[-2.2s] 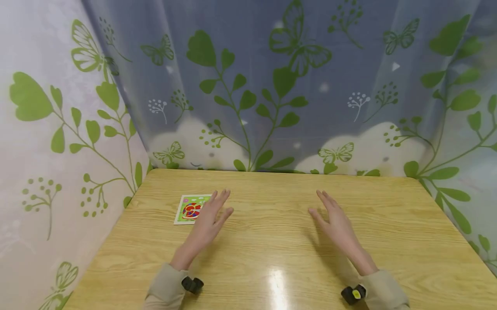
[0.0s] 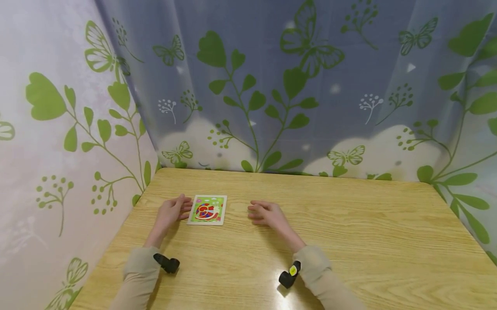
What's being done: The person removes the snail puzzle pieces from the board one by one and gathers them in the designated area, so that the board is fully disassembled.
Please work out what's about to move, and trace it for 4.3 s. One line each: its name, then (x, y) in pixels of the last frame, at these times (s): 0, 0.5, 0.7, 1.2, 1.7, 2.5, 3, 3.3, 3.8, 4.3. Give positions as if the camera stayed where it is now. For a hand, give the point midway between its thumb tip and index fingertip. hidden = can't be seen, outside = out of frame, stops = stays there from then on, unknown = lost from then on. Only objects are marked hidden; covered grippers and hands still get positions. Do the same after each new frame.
wooden snail puzzle board: (207, 210) (214, 210) (218, 212) (226, 213) (229, 214) (241, 217) (249, 219) (254, 222) (260, 224) (267, 227)
left hand: (191, 194) (197, 195) (200, 195) (209, 197) (212, 198) (223, 201) (230, 203) (234, 204) (240, 207) (246, 209)
right hand: (253, 201) (249, 202) (248, 203) (249, 203) (252, 203) (264, 205) (272, 208) (276, 210) (283, 212) (289, 215)

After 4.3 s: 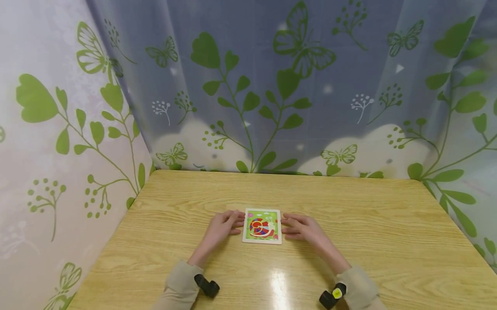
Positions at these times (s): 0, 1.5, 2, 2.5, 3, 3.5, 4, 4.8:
wooden snail puzzle board: (262, 226) (279, 236) stops
left hand: (242, 210) (256, 219) (257, 221) (258, 219) (269, 224) (279, 240) (282, 242) unknown
right hand: (284, 214) (300, 221) (301, 222) (303, 221) (302, 217) (297, 215) (295, 214) (292, 216)

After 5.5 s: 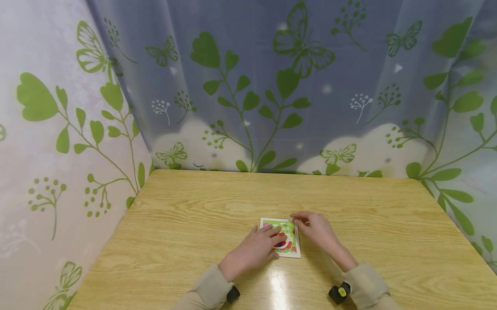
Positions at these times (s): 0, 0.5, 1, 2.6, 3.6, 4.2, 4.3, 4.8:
green corner puzzle piece: (290, 226) (289, 226) (287, 225) (329, 203) (351, 205) stops
right hand: (291, 215) (289, 214) (289, 218) (326, 197) (347, 201) (349, 197) (348, 195) (334, 191)

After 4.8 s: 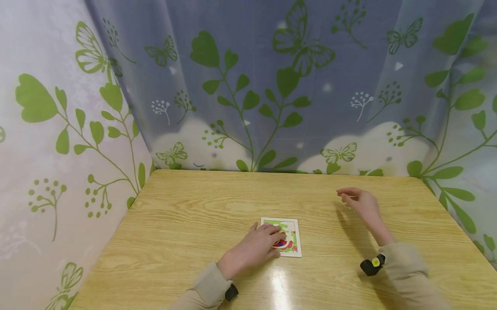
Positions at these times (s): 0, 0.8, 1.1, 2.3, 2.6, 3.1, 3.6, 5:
green puzzle piece with red tab: (280, 225) (280, 225) (280, 225) (280, 225) (278, 225) (281, 213) (296, 206) (334, 202)
right hand: (335, 190) (303, 200) (293, 208) (282, 217) (280, 218) (283, 206) (296, 199) (331, 200)

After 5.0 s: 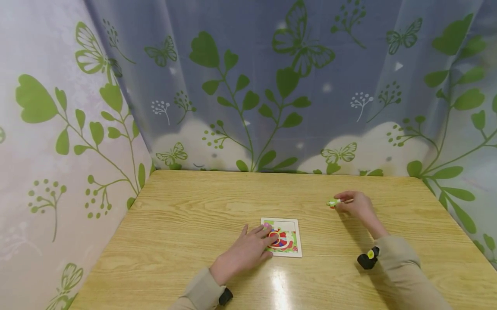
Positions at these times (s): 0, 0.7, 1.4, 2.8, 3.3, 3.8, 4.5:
right hand: (331, 200) (331, 201) (330, 188) (282, 206) (274, 216) (272, 218) (271, 221)

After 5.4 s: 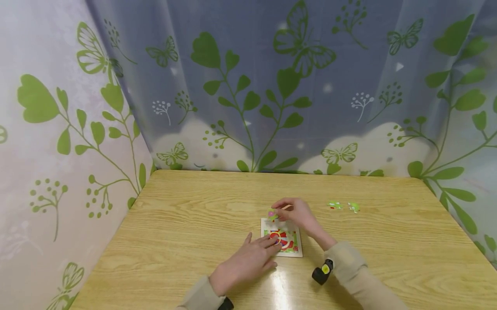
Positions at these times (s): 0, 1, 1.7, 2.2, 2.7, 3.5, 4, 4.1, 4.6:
green puzzle piece with pink flower: (273, 216) (304, 195) (315, 202) stops
right hand: (273, 207) (303, 189) (312, 197) (312, 192) (307, 194) (291, 221) (291, 225) stops

